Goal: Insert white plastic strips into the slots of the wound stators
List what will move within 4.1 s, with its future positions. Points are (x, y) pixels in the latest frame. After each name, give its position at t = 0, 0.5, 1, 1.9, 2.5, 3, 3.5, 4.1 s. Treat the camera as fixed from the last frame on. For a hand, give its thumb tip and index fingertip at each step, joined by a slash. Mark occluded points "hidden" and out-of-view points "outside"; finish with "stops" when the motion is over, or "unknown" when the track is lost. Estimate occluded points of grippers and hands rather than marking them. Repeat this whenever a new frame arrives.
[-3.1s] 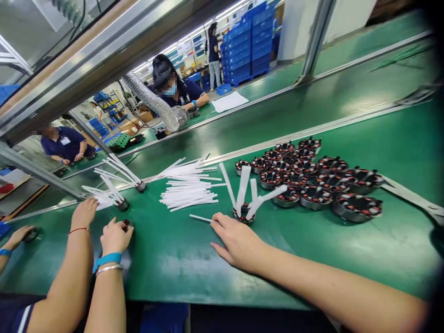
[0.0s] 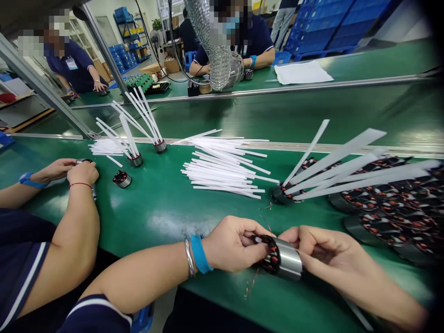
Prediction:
wound stator with steel casing: (281, 257) (287, 297) (276, 293) (252, 229) (270, 238) (269, 244) (249, 224) (271, 236)
single white plastic strip: (350, 307) (323, 320) outside (363, 277) (326, 279) (317, 273) (354, 264) (345, 287)
bunch of white plastic strips: hidden (209, 197) (209, 201) (257, 216) (308, 232) (308, 237) (347, 231) (324, 234)
left hand: (274, 255)/(283, 246) (273, 284)/(293, 276) (281, 303)/(294, 279) (265, 233)/(264, 213) (271, 235)/(265, 220) (259, 243)/(263, 230) (264, 229)/(242, 183) (270, 249)/(275, 219)
right hand: (291, 247)/(315, 267) (216, 194)/(215, 189) (209, 200)/(213, 193) unknown

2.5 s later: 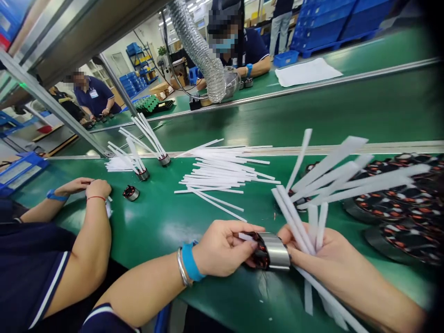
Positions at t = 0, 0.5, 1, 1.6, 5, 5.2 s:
wound stator with steel casing: (269, 252) (268, 258) (246, 236) (269, 250) hidden (244, 234)
single white plastic strip: (332, 300) (319, 292) (356, 282) (348, 310) hidden hidden
bunch of white plastic strips: (310, 245) (306, 251) (348, 244) (322, 248) (328, 215) (366, 231)
left hand: (268, 249)/(266, 232) (258, 257)/(263, 243) (256, 241)/(240, 193) (265, 263)/(275, 231) unknown
right hand: (272, 245)/(280, 249) (270, 239)/(295, 266) (308, 235)/(306, 248) (274, 244)/(281, 249) (310, 207)/(292, 225) (325, 224)/(316, 229)

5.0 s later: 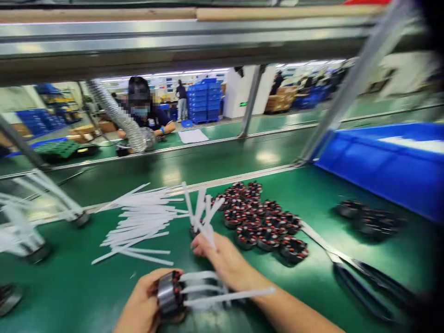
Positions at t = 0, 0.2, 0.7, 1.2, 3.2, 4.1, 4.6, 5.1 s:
wound stator with steel casing: hidden (164, 281) (172, 291) (184, 286) (170, 278) (190, 286) (185, 292) (186, 300)
bunch of white plastic strips: (208, 236) (220, 241) (223, 254) hidden (207, 257) (195, 267) (189, 273) (204, 280)
right hand: (197, 234)/(197, 251) (204, 245)/(206, 250) (199, 272)/(208, 276) unknown

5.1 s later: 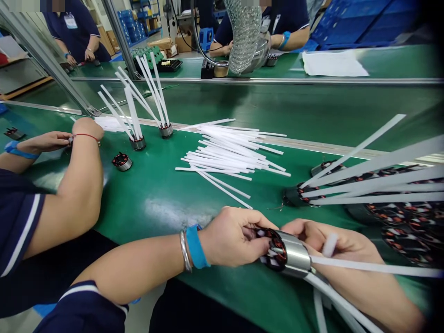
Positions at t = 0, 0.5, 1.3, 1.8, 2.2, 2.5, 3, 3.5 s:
wound stator with steel casing: (287, 253) (261, 231) (258, 227) (271, 234) (279, 237) (280, 241) (285, 247) (255, 225)
bunch of white plastic strips: (326, 254) (380, 257) hidden hidden hidden hidden hidden hidden
left hand: (271, 248)/(282, 239) (290, 240)/(281, 236) (271, 231)/(280, 221) (276, 246)/(291, 225) (282, 244)/(284, 223) (271, 235)/(277, 233) (271, 245)/(275, 237) (285, 234)/(277, 226)
right hand: (282, 245)/(317, 264) (362, 234)/(327, 242) (331, 252)/(317, 252) (310, 249)/(299, 239) (289, 247)/(298, 241) (275, 238)/(282, 244) (282, 241)/(306, 258) (309, 250)/(286, 226)

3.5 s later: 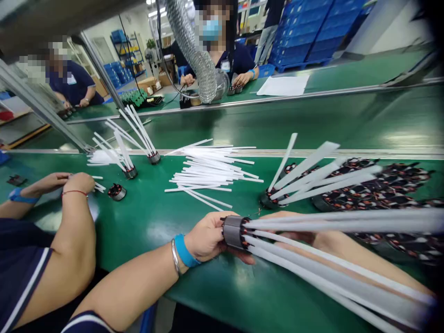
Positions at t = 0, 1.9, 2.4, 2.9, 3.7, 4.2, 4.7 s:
wound stator with steel casing: (235, 232) (299, 219) (299, 219) (299, 219) hidden hidden hidden
wound stator with steel casing: (117, 192) (128, 189) (140, 205) (153, 215) (254, 235) (250, 244) (247, 252)
bunch of white plastic strips: hidden hidden (193, 193) (217, 203) (290, 232) hidden hidden
left hand: (247, 235)/(247, 229) (134, 186)/(127, 183) (150, 207)/(127, 192) (145, 220)/(153, 199) (255, 250)/(253, 218) unknown

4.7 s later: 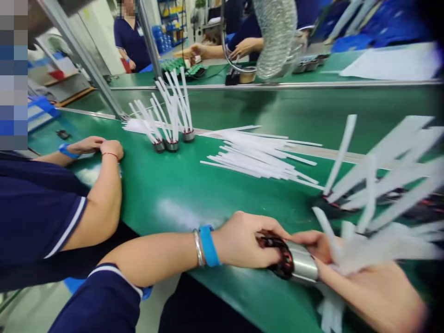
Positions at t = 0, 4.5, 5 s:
wound stator with steel casing: (295, 262) (285, 247) (303, 252)
bunch of white plastic strips: hidden outside (402, 282)
left hand: (283, 258)/(299, 244) (291, 244)/(291, 237) (303, 252)/(315, 244)

